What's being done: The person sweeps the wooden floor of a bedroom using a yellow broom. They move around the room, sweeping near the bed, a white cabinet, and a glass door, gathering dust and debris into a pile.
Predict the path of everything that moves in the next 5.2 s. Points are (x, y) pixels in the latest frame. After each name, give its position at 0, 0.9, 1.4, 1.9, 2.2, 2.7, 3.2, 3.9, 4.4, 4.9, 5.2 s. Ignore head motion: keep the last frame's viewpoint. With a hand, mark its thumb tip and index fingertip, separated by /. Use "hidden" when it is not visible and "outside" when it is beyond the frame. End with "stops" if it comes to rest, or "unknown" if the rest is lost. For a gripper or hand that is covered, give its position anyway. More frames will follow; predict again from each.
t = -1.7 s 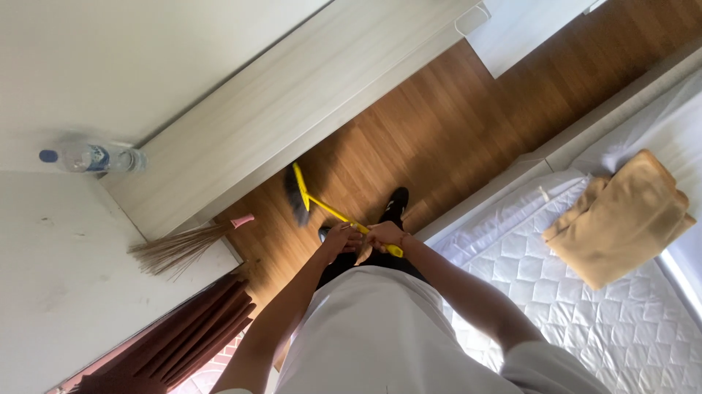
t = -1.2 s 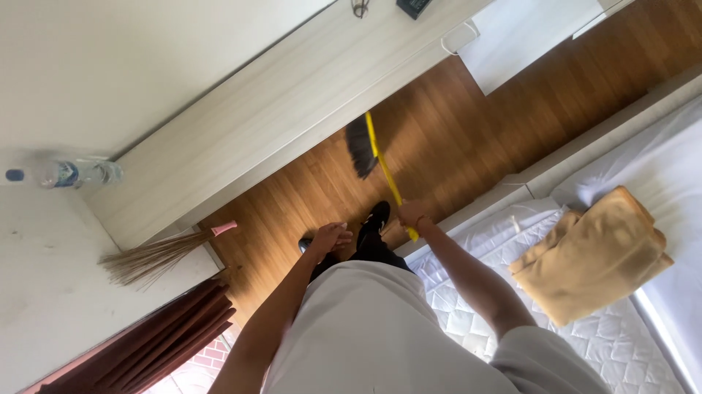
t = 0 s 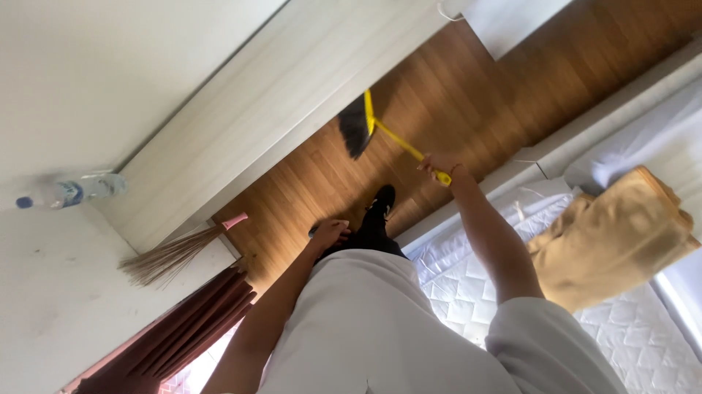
yellow broom with black bristles: (393, 136) (392, 171) (426, 160) (388, 155) (418, 121) (374, 132) (447, 92) (509, 59) (513, 125) (479, 117) (539, 135)
left hand: (353, 221)/(351, 222) (371, 206)/(369, 206) (364, 199)/(362, 201) (336, 187)/(335, 189) (305, 191)/(305, 193) (303, 190)/(302, 191) (337, 180)/(332, 180) (371, 165)/(364, 165) (400, 162)/(392, 164) stops
right hand: (420, 167)/(426, 165) (419, 212)/(419, 212) (436, 193)/(439, 209) (422, 184)/(417, 183) (422, 167)/(431, 168) (405, 177)/(407, 175) (477, 141)/(471, 134) (527, 117)/(522, 116) (492, 181)/(490, 179) (483, 170)/(479, 170) (523, 178)/(526, 179)

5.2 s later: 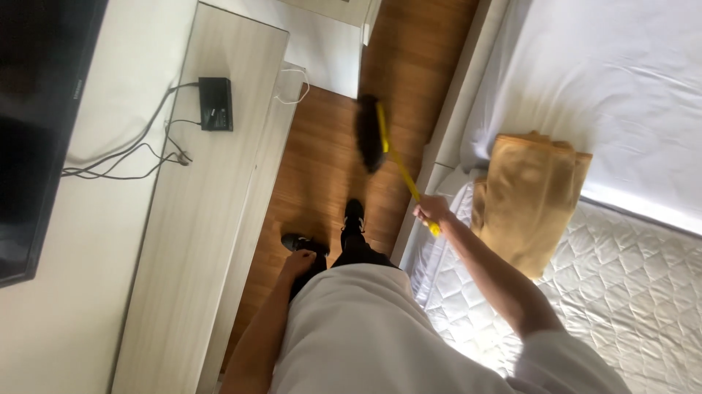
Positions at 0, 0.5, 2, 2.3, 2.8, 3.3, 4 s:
yellow broom with black bristles: (401, 170) (353, 194) (335, 280) (299, 367) outside (323, 346) outside
left hand: (316, 253)/(314, 253) (317, 243)/(314, 243) (287, 330)/(306, 337) (244, 374)/(256, 381) (275, 365)/(283, 357) (294, 339)/(300, 331) (283, 312)/(286, 303)
right hand: (414, 208)/(417, 208) (391, 231)/(387, 224) (281, 347)/(276, 353) (255, 389)/outside (277, 371)/(277, 372) (278, 343)/(284, 339) (272, 373)/(272, 373)

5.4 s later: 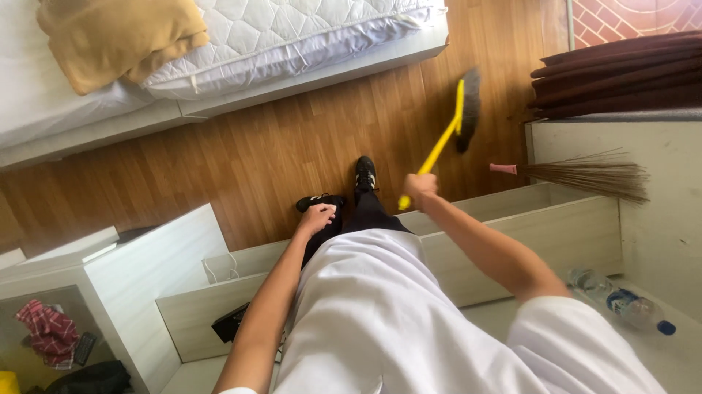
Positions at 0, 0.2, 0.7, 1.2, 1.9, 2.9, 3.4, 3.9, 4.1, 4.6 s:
yellow broom with black bristles: (441, 144) (380, 149) (342, 165) (452, 155) (261, 175) (243, 180) (146, 204) (234, 174) (198, 172) (47, 221)
left hand: (335, 212)/(334, 211) (334, 221)/(334, 220) (341, 209)/(339, 207) (314, 218)/(315, 216) (286, 222)/(288, 220) (223, 253)/(230, 251) (216, 251)/(226, 249) (202, 249)/(214, 245) (204, 259)/(217, 257) (227, 259)/(239, 259)
right hand: (411, 186)/(417, 185) (360, 192)/(363, 191) (382, 220)/(380, 203) (429, 202)/(430, 199) (288, 210)/(289, 207) (245, 213)/(250, 213) (189, 214)/(192, 218) (246, 191)/(244, 189) (203, 193)/(200, 189) (71, 221)/(69, 218)

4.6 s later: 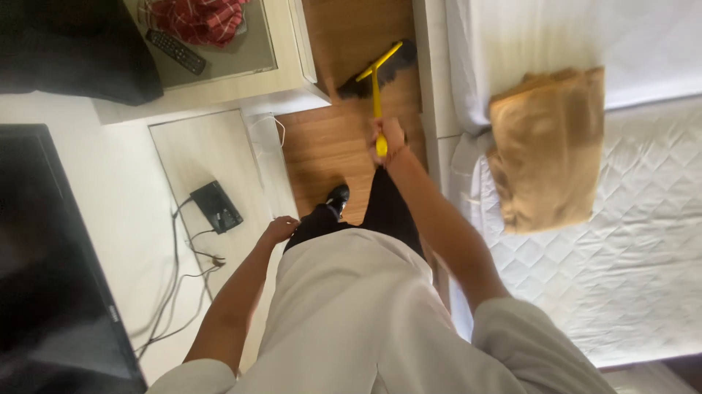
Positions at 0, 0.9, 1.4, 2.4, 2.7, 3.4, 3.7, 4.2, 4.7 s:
yellow broom with black bristles: (376, 96) (381, 31) (385, 30) outside (347, 6) (371, 71) outside (437, 18) (384, 179)
left hand: (301, 224)/(298, 225) (333, 224)/(333, 228) (318, 192)/(317, 198) (299, 174)/(302, 180) (306, 173)/(306, 175) (322, 165)/(320, 170) (348, 207)/(351, 205) (377, 210)/(373, 220) (401, 212)/(398, 213)
right hand: (374, 124)/(379, 127) (370, 23)/(376, 23) (392, 71)/(405, 73) outside (374, 54)/(367, 60) (383, 39)/(385, 45) outside (460, 77)/(470, 81) (421, 193)/(423, 188)

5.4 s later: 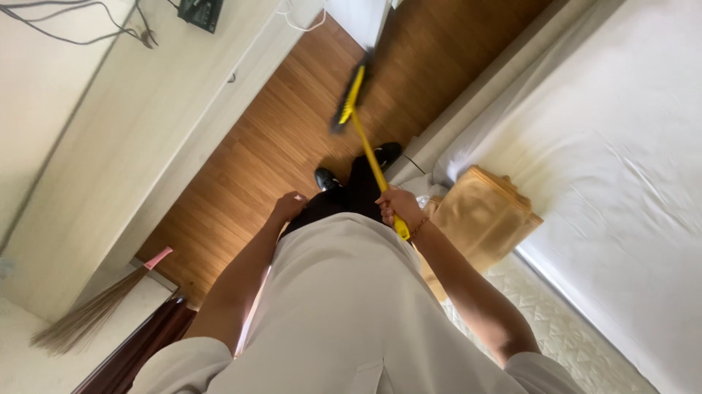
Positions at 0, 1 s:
yellow broom with black bristles: (365, 142) (394, 139)
left hand: (310, 201)/(307, 199) (356, 141)/(353, 140)
right hand: (379, 199)/(383, 195) (421, 188)/(419, 185)

